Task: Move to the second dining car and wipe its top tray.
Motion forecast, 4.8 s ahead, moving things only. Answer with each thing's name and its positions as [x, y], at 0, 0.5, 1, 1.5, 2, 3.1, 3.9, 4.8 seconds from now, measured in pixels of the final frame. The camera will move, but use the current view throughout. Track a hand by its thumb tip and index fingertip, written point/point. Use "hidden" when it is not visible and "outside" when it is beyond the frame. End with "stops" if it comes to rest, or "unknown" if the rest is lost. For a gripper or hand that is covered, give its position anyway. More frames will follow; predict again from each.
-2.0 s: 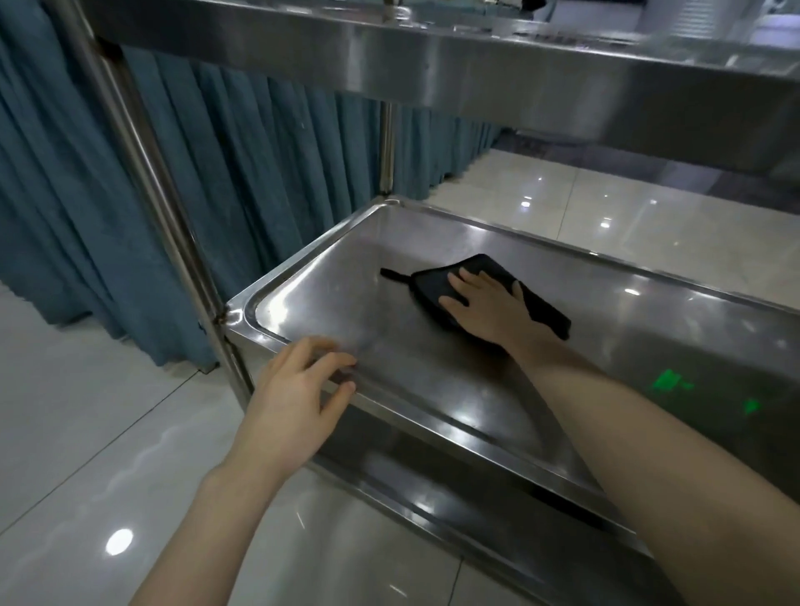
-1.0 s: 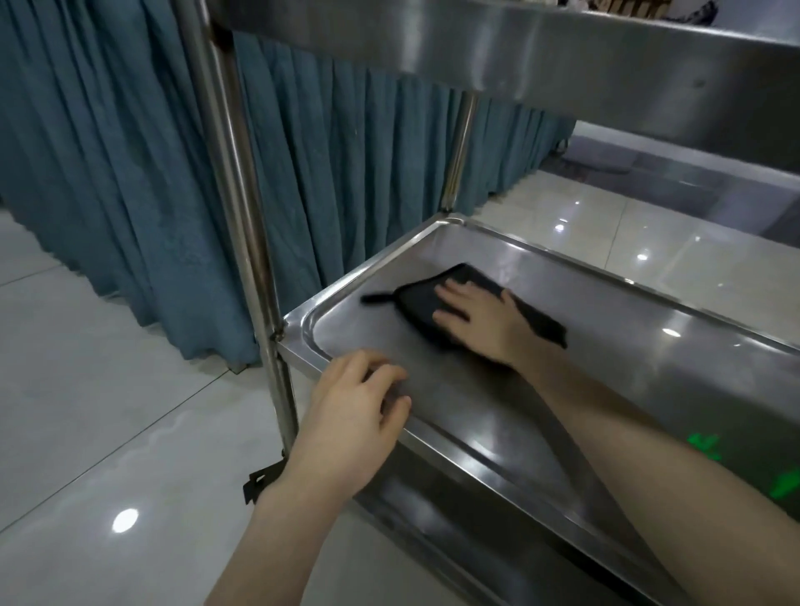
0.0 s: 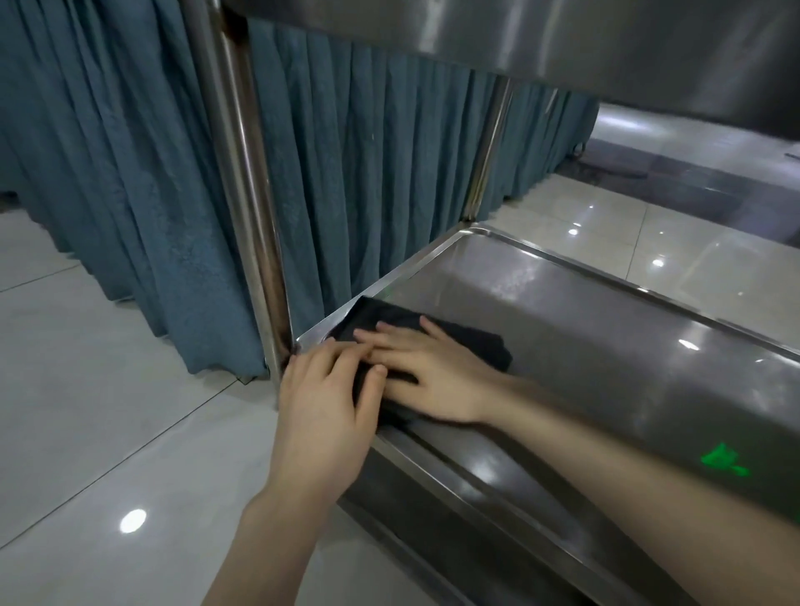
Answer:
dark cleaning cloth with loop: [410, 354] [390, 358] [475, 346] [594, 374] [657, 398] [530, 432] outside outside
left hand: [375, 366]/[371, 346] [353, 361]/[351, 334] [411, 371]/[407, 339] [413, 345]/[416, 311] [407, 330]/[408, 305] [418, 344]/[428, 328] [675, 506]/[663, 455] outside
right hand: [372, 380]/[351, 347] [344, 390]/[319, 354] [433, 355]/[428, 317] [548, 349]/[554, 324] [605, 373]/[615, 348] [472, 432]/[473, 384] outside outside

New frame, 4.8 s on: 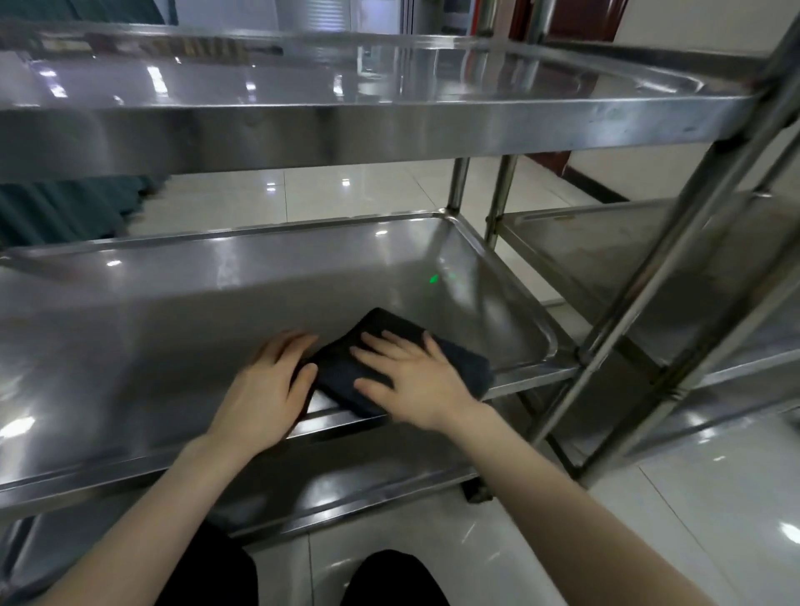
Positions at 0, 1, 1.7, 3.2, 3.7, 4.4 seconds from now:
dark cleaning cloth with loop: [398, 364] [369, 310] [319, 285] [161, 308] [304, 305] [301, 362]
left hand: [311, 365]/[310, 342] [320, 369]/[306, 348] [234, 379]/[232, 359] [43, 420]/[66, 397] [13, 423]/[27, 396] outside
right hand: [359, 379]/[352, 344] [333, 314]/[333, 290] [286, 294]/[285, 271] [102, 321]/[113, 294] [267, 310]/[274, 285] [259, 374]/[260, 339]

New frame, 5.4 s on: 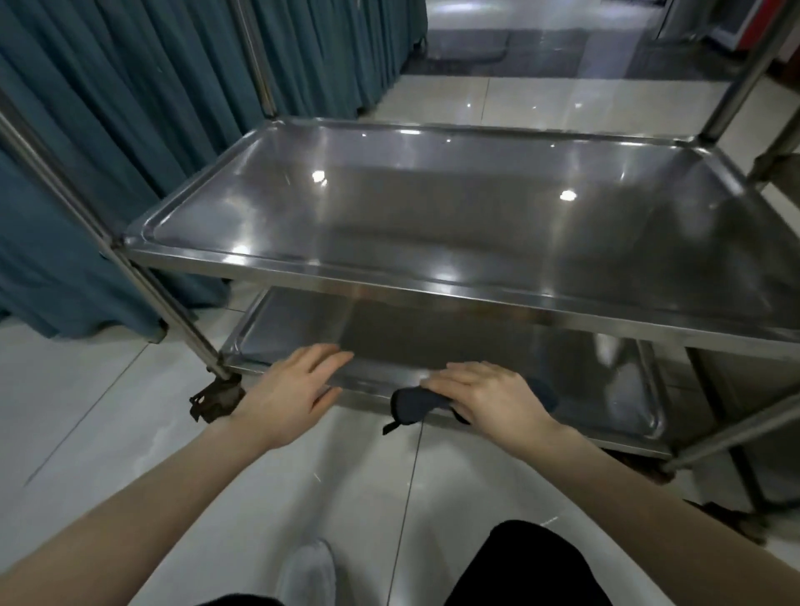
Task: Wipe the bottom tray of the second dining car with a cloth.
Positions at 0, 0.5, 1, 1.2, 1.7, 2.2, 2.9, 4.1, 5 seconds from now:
dark cleaning cloth with loop: [465, 400] [428, 410] [422, 351] [401, 358] [393, 317] [369, 323] [340, 308] [293, 304] [382, 369]
left hand: [339, 386]/[348, 349] [341, 416]/[347, 383] [337, 391]/[343, 383] [316, 384]/[319, 376] [304, 395]/[314, 377] [290, 383]/[292, 369] [266, 380]/[262, 362] [249, 369]/[248, 357] [332, 374]/[335, 358]
right hand: [450, 400]/[419, 379] [410, 412]/[397, 390] [399, 348]/[402, 326] [376, 357]/[376, 337] [369, 312]/[374, 295] [345, 323]/[345, 305] [313, 305]/[320, 288] [266, 305]/[267, 288] [361, 377]/[358, 358]

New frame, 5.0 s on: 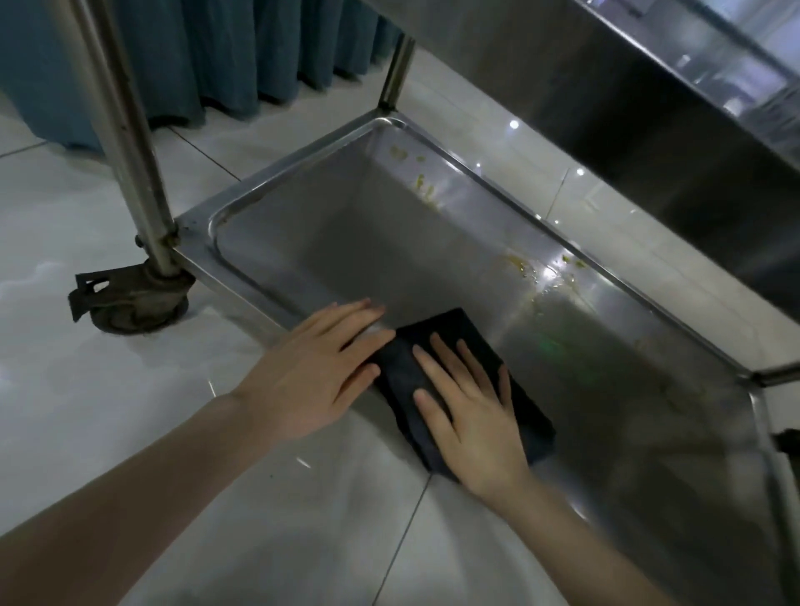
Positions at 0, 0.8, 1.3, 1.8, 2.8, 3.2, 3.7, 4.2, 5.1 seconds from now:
dark cleaning cloth with loop: [459, 394] [567, 373] [607, 496] [657, 571] [720, 477] outside [626, 424] [764, 535] [636, 487]
left hand: [376, 364]/[383, 333] [481, 425]/[483, 393] [533, 455]/[541, 412] [587, 494]/[591, 446] [607, 516]/[603, 481] [610, 518]/[603, 484] [612, 484]/[614, 441] [598, 474]/[602, 439] [603, 469]/[617, 447]
right hand: [420, 390]/[417, 349] [541, 348]/[554, 323] [575, 459]/[586, 419] [622, 545]/[619, 489] [700, 442]/[709, 423] [732, 567]/[744, 534] [602, 396]/[614, 370] [749, 497]/[766, 488] [603, 460]/[624, 427]

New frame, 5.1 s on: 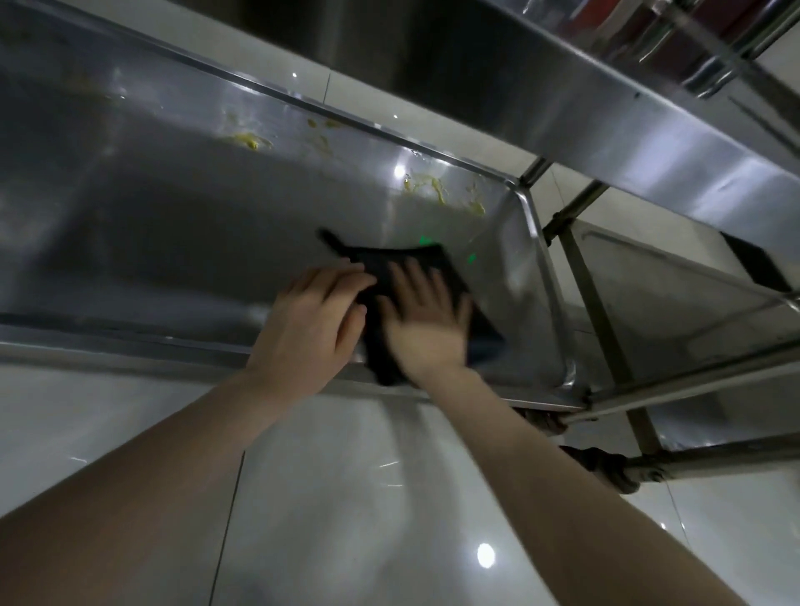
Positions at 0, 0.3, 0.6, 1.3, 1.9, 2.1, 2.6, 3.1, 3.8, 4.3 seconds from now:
dark cleaning cloth with loop: [421, 310] [455, 324] [456, 350] [394, 324] [420, 293] [311, 230] [362, 237] [37, 151] outside [175, 179]
left hand: [354, 304]/[365, 279] [289, 312]/[297, 272] [260, 311]/[265, 272] [112, 291]/[121, 250] [74, 268]/[73, 232] [79, 268]/[84, 226] [69, 266]/[70, 219] outside outside outside
right hand: [386, 300]/[399, 263] [426, 318]/[432, 281] [421, 342]/[430, 303] [361, 318]/[375, 276] [393, 280]/[406, 248] [275, 217]/[292, 187] [332, 222]/[351, 197] outside outside [124, 170]/[141, 134]

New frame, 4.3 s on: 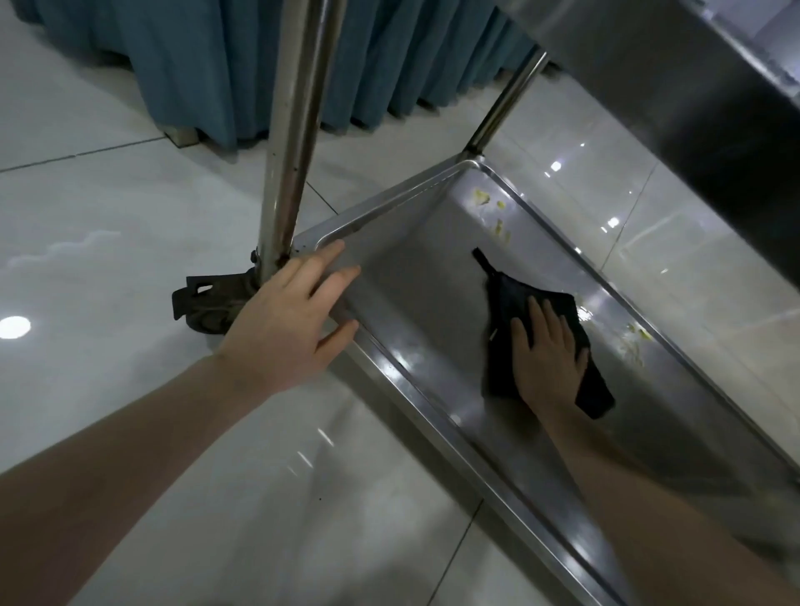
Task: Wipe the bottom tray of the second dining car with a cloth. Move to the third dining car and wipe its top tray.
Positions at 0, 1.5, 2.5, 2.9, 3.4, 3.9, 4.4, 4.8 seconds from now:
dark cleaning cloth with loop: [541, 344] [656, 602] outside outside hidden hidden hidden hidden
left hand: [349, 316]/[345, 275] [501, 517]/[512, 472] [630, 589]/[629, 538] outside/[615, 570] unknown
right hand: [517, 323]/[533, 300] outside/[608, 555] outside outside unknown

